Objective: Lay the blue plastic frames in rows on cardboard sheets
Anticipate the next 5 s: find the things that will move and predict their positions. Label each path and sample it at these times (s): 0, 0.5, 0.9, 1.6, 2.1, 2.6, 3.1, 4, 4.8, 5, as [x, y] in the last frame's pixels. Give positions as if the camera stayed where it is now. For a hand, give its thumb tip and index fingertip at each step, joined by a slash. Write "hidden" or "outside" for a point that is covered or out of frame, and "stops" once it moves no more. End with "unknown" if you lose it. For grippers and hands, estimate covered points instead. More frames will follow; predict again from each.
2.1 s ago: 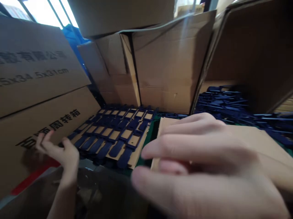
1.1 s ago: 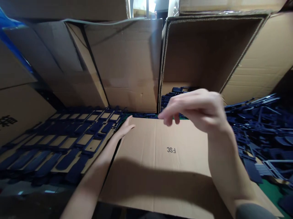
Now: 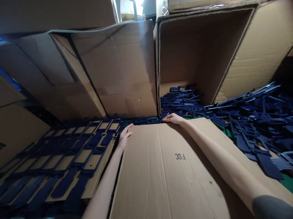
blue plastic frame with ribbed tab: [168, 114] [173, 111] [178, 108] [143, 149] [143, 150] [154, 139] [142, 144] [133, 147] stops

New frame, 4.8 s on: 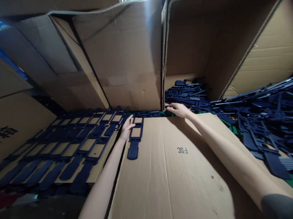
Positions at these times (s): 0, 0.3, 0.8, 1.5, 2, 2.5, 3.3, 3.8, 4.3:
blue plastic frame with ribbed tab: hidden hidden [188, 106] [182, 98] [171, 128] [159, 126] [151, 139] [142, 180] [139, 196]
left hand: [135, 124]/[133, 115] [135, 124]/[133, 115] [135, 124]/[133, 114] [135, 124]/[134, 115] [134, 124]/[133, 115] [134, 124]/[133, 115] [135, 124]/[134, 115] [136, 126]/[135, 116] [136, 126]/[138, 124]
right hand: [168, 108]/[168, 108] [193, 104]/[195, 99] [194, 108]/[194, 106] [188, 98]/[188, 100] [179, 124]/[176, 123] [168, 119]/[165, 119] [160, 130]/[162, 126] [141, 161]/[140, 155] [135, 174]/[135, 172]

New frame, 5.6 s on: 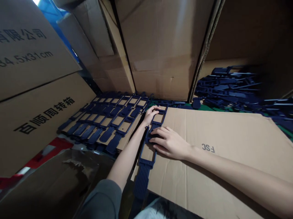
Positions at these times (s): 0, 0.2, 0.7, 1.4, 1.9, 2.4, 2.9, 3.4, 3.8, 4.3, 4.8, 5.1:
blue plastic frame with ribbed tab: hidden hidden hidden hidden hidden [197, 99] [209, 84] [213, 86] [211, 88] [213, 94] [221, 110] [196, 118]
right hand: [155, 147]/[150, 143] [155, 145]/[151, 141] [156, 135]/[154, 130] [194, 111]/[187, 111] [193, 110]/[188, 111] [197, 101]/[192, 100] [226, 73]/[225, 66] [235, 66]/[240, 52] [226, 75]/[225, 64] [225, 85]/[225, 81] [228, 110]/[232, 110] [203, 124]/[216, 126]

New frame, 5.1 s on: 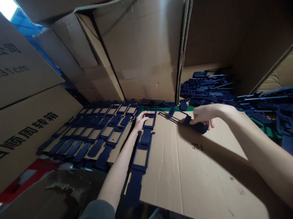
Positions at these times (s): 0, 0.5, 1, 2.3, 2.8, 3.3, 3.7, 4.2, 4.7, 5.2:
blue plastic frame with ribbed tab: [184, 120] [177, 129] [167, 130] [163, 129] stops
blue plastic frame with ribbed tab: hidden hidden hidden [183, 104] [190, 97] [203, 93] [207, 102] [204, 125] [200, 130] [191, 150]
right hand: [191, 125]/[202, 126] [180, 127]/[174, 124] [167, 127]/[164, 131] [183, 108]/[182, 108] [191, 97]/[197, 96] [215, 88]/[215, 88] [218, 95]/[217, 95] [220, 115]/[216, 115] [181, 130]/[180, 126] [179, 125]/[179, 122]

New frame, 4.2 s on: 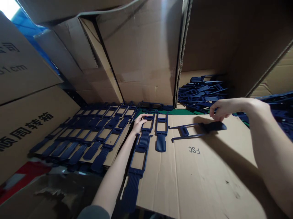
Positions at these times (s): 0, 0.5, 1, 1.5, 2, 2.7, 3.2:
blue plastic frame with ribbed tab: [201, 128] [197, 133] [188, 153] [159, 163] [158, 174] [156, 178] [156, 178]
right hand: [216, 119]/[212, 119] [178, 133]/[177, 129] [176, 128]/[177, 125] [169, 142]/[166, 139] [172, 148]/[167, 150] [168, 151]/[165, 152] [167, 153]/[161, 144]

